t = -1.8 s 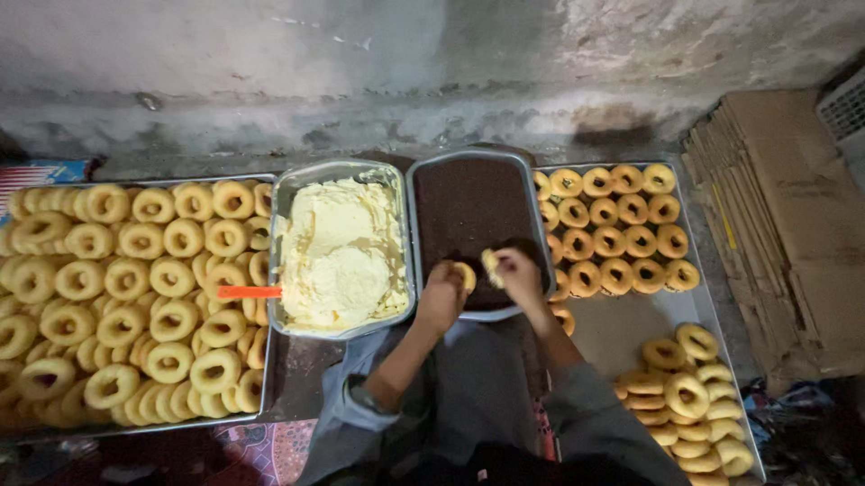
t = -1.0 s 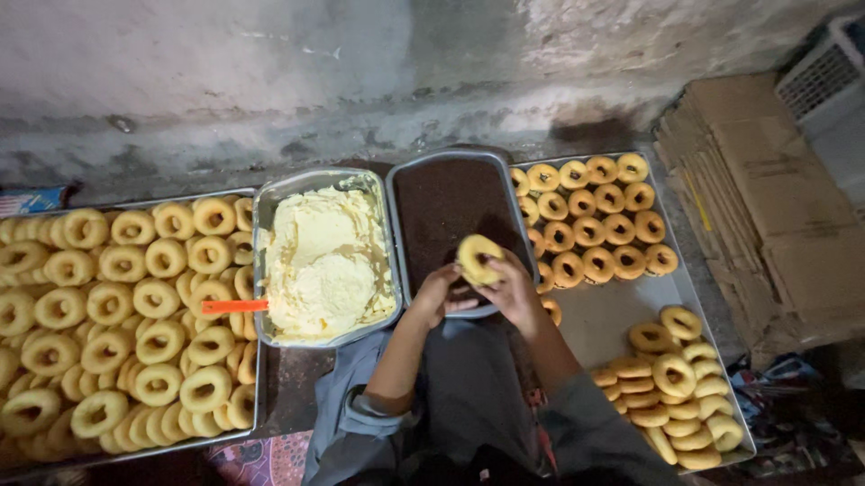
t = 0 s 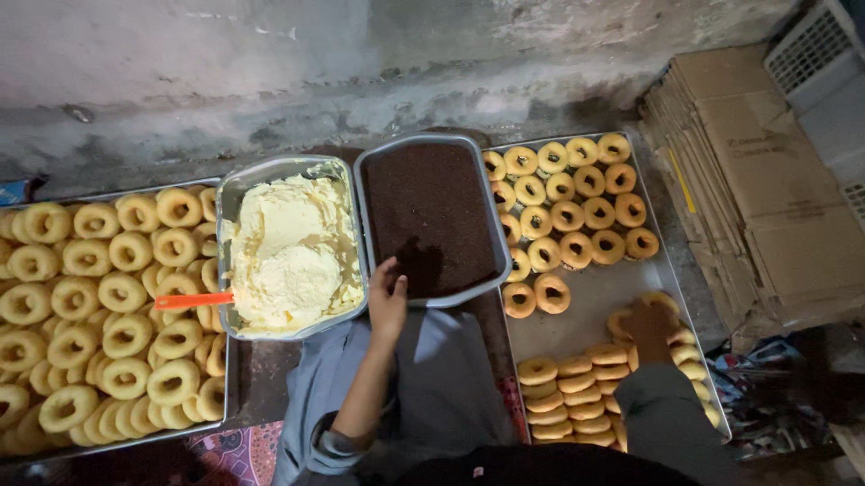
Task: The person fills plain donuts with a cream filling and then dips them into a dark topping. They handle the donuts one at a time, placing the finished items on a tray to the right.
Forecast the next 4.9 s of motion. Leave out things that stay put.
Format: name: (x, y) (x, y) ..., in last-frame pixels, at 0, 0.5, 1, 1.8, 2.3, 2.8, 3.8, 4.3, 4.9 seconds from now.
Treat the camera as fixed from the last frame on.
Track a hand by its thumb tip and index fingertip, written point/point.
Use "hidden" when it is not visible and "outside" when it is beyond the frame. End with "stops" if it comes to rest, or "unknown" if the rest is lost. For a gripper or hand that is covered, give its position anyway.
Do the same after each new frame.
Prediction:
ring donut: hidden (445, 307) (276, 314) (260, 300) (257, 325) (325, 302) (413, 241) (592, 276) (583, 281)
ring donut: hidden (437, 322) (261, 336) (251, 327) (250, 334) (320, 312) (412, 258) hidden hidden
left hand: (403, 278)/(393, 260) (414, 293)/(429, 283) (225, 331)/(253, 313) (223, 332)/(242, 309) (222, 339)/(243, 312) (304, 315)/(323, 297) (405, 260)/(415, 247) (419, 262)/(414, 247) (373, 283)/(368, 266)
right hand: (649, 291)/(666, 291) (435, 315)/(430, 290) (279, 339)/(264, 330) (250, 334)/(239, 318) (270, 345)/(249, 339) (335, 322)/(320, 311) (428, 251)/(432, 228) (596, 275)/(598, 273) (477, 222)/(480, 207)

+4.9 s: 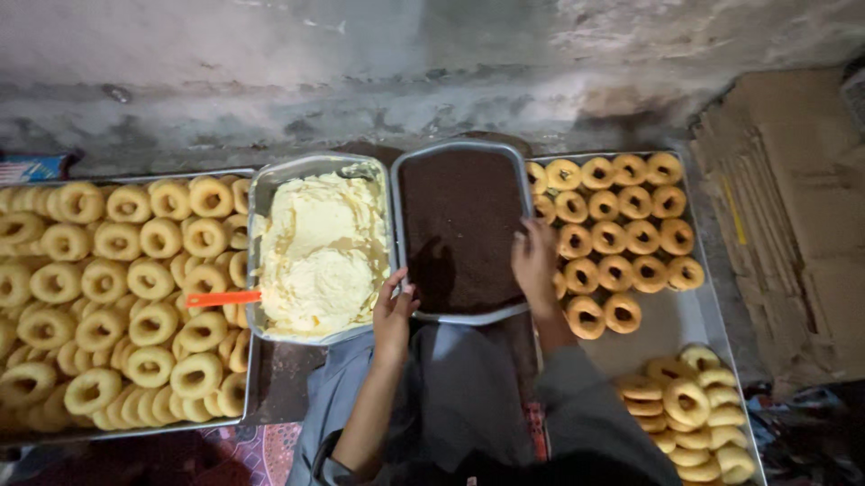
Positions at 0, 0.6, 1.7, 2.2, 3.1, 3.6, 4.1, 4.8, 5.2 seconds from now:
ring donut: (685, 401) (685, 401) (632, 402) (516, 376) (312, 286) (294, 326) (316, 325) (367, 314) (487, 277)
ring donut: hidden hidden hidden (528, 391) (292, 330) (297, 333) (308, 334) (361, 324) (445, 278)
left hand: (408, 290)/(404, 272) (378, 292)/(378, 275) (431, 326)/(435, 312) (514, 394)/(505, 359) (255, 335)/(284, 312) (270, 330)/(295, 311) (281, 332)/(304, 316) (342, 322)/(361, 305) (443, 284)/(439, 274)
right hand: (520, 238)/(525, 223) (483, 255)/(480, 249) (641, 386)/(648, 372) (536, 358)/(522, 352) (307, 314)/(295, 306) (306, 340)/(294, 331) (322, 350)/(307, 342) (377, 336)/(364, 327) (490, 281)/(493, 269)

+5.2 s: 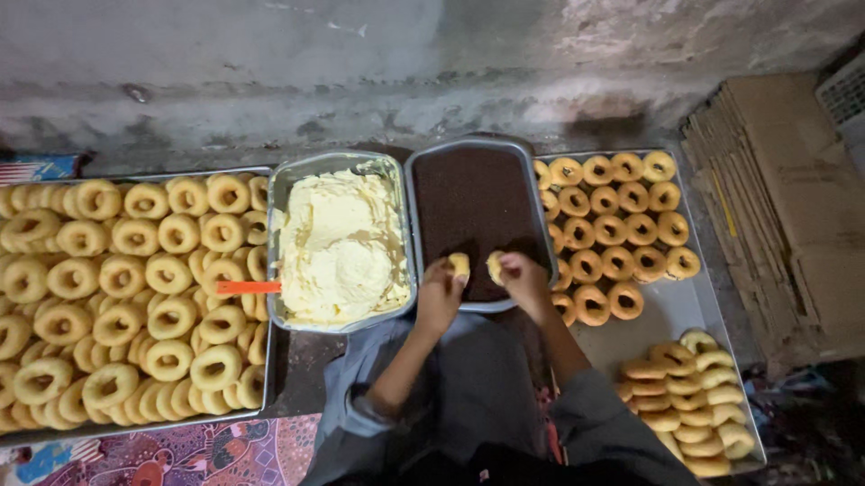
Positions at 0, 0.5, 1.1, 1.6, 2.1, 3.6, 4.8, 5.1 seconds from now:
ring donut: (496, 267) (465, 256) (599, 335) (564, 344) (556, 346) stops
ring donut: hidden hidden hidden hidden hidden (271, 400) (295, 339) (338, 326)
ring donut: hidden hidden hidden hidden hidden (267, 380) (299, 342) (337, 334)
left hand: (456, 273)/(451, 264) (446, 265)/(458, 256) (455, 278)/(443, 257) (384, 339)/(376, 320) (371, 350)/(361, 331) (242, 389)/(270, 368) (278, 345)/(300, 326) (318, 340)/(335, 318)
right hand: (501, 269)/(503, 258) (472, 276)/(468, 264) (611, 337)/(611, 332) (568, 334)/(572, 323) (561, 390)/(569, 367) (289, 419)/(275, 401) (307, 355)/(292, 340) (345, 327)/(347, 306)

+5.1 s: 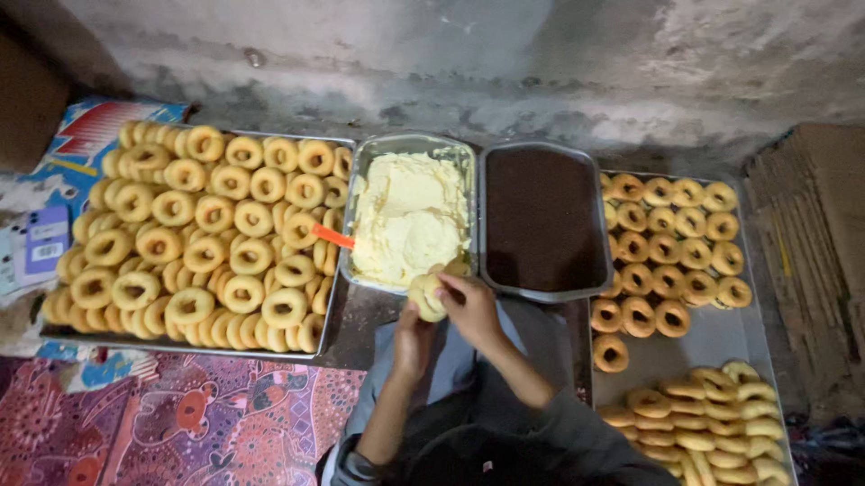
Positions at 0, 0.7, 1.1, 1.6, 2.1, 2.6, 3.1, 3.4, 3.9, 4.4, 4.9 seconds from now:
ring donut: (437, 289) (542, 266) (577, 272) (546, 249) (722, 317) (710, 330) stops
ring donut: (424, 300) (503, 297) (546, 259) (530, 265) hidden hidden hidden hidden hidden hidden hidden
ring donut: hidden hidden hidden hidden hidden hidden (764, 392) (671, 350) (513, 315) (412, 311) (391, 291)
ring donut: hidden hidden hidden hidden hidden hidden hidden (659, 329) (492, 328) (395, 316) (380, 299)
left hand: (408, 302)/(424, 286) (487, 292)/(501, 288) (541, 260)/(535, 247) (525, 265)/(537, 255) (540, 272)/(536, 260) (528, 269)/(526, 258) (537, 281)/(534, 270) (590, 327)/(590, 314) (485, 318)/(489, 303) (384, 307)/(392, 290) (361, 293)/(383, 282)
right hand: (442, 291)/(445, 273) (545, 277)/(544, 261) (596, 270)/(591, 262) (564, 255)/(567, 241) (715, 321)/(726, 310) (747, 338)/(754, 351) (769, 358)/(807, 377) (720, 361)/(708, 345) (534, 303)/(520, 290) (415, 307)/(414, 296) (393, 302)/(387, 287)

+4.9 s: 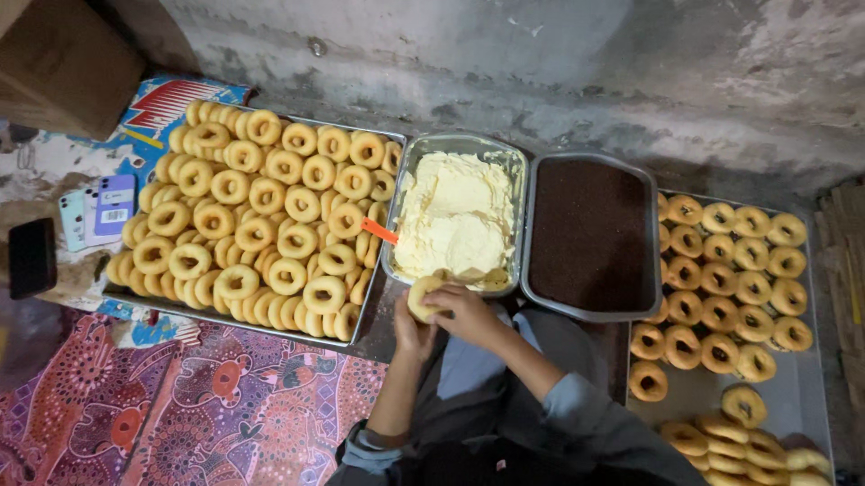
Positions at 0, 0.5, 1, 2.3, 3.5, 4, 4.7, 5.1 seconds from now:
ring donut: (431, 294) (447, 287) (474, 288) (570, 271) (796, 378) stops
ring donut: (420, 302) (431, 302) (446, 303) (583, 286) hidden hidden hidden hidden
ring donut: (743, 405) (743, 405) (743, 405) (743, 405) (743, 405) (714, 445) (574, 356) (455, 322)
ring donut: hidden hidden hidden hidden hidden hidden (553, 358) (432, 329)
left hand: (403, 294)/(425, 285) (413, 297)/(431, 287) (430, 300)/(445, 286) (572, 278)/(586, 274) (528, 299)/(536, 300) (533, 307)/(540, 307) (544, 332)/(560, 325) (416, 309)/(442, 303)
right hand: (437, 309)/(433, 293) (449, 304)/(446, 290) (471, 316)/(468, 301) (618, 280)/(630, 265) (804, 403)/(813, 408) (729, 433)/(742, 429) (579, 380)/(584, 353) (465, 348)/(454, 334)

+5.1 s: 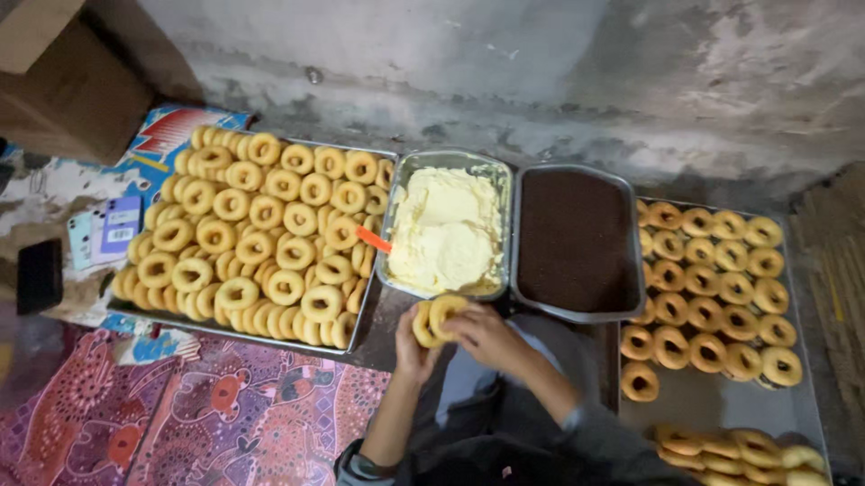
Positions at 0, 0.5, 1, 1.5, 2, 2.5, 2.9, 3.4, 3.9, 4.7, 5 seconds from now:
ring donut: (449, 316) (438, 272) (453, 263) (459, 264) (438, 293) (483, 303) (514, 297) (586, 289) (602, 279) (699, 363) (687, 406)
ring donut: (427, 324) (410, 300) (418, 304) (418, 300) (424, 302) (464, 300) (482, 304) (550, 291) (561, 276) hidden hidden
left hand: (412, 305)/(436, 300) (384, 293)/(407, 287) (398, 301)/(417, 287) (401, 305)/(413, 288) (406, 301)/(425, 288) (454, 310)/(461, 307) (465, 307)/(477, 294) (546, 293)/(548, 290) (551, 272)/(561, 271) (562, 294)/(556, 278) (520, 308)/(518, 294)
right hand: (458, 339)/(447, 325) (435, 288)/(427, 279) (447, 276)/(442, 267) (449, 274)/(446, 267) (447, 306)/(443, 295) (485, 313)/(489, 301) (509, 318)/(512, 294) (588, 291)/(593, 277) (612, 284)/(613, 274) (706, 362)/(712, 356) (691, 396)/(693, 387)

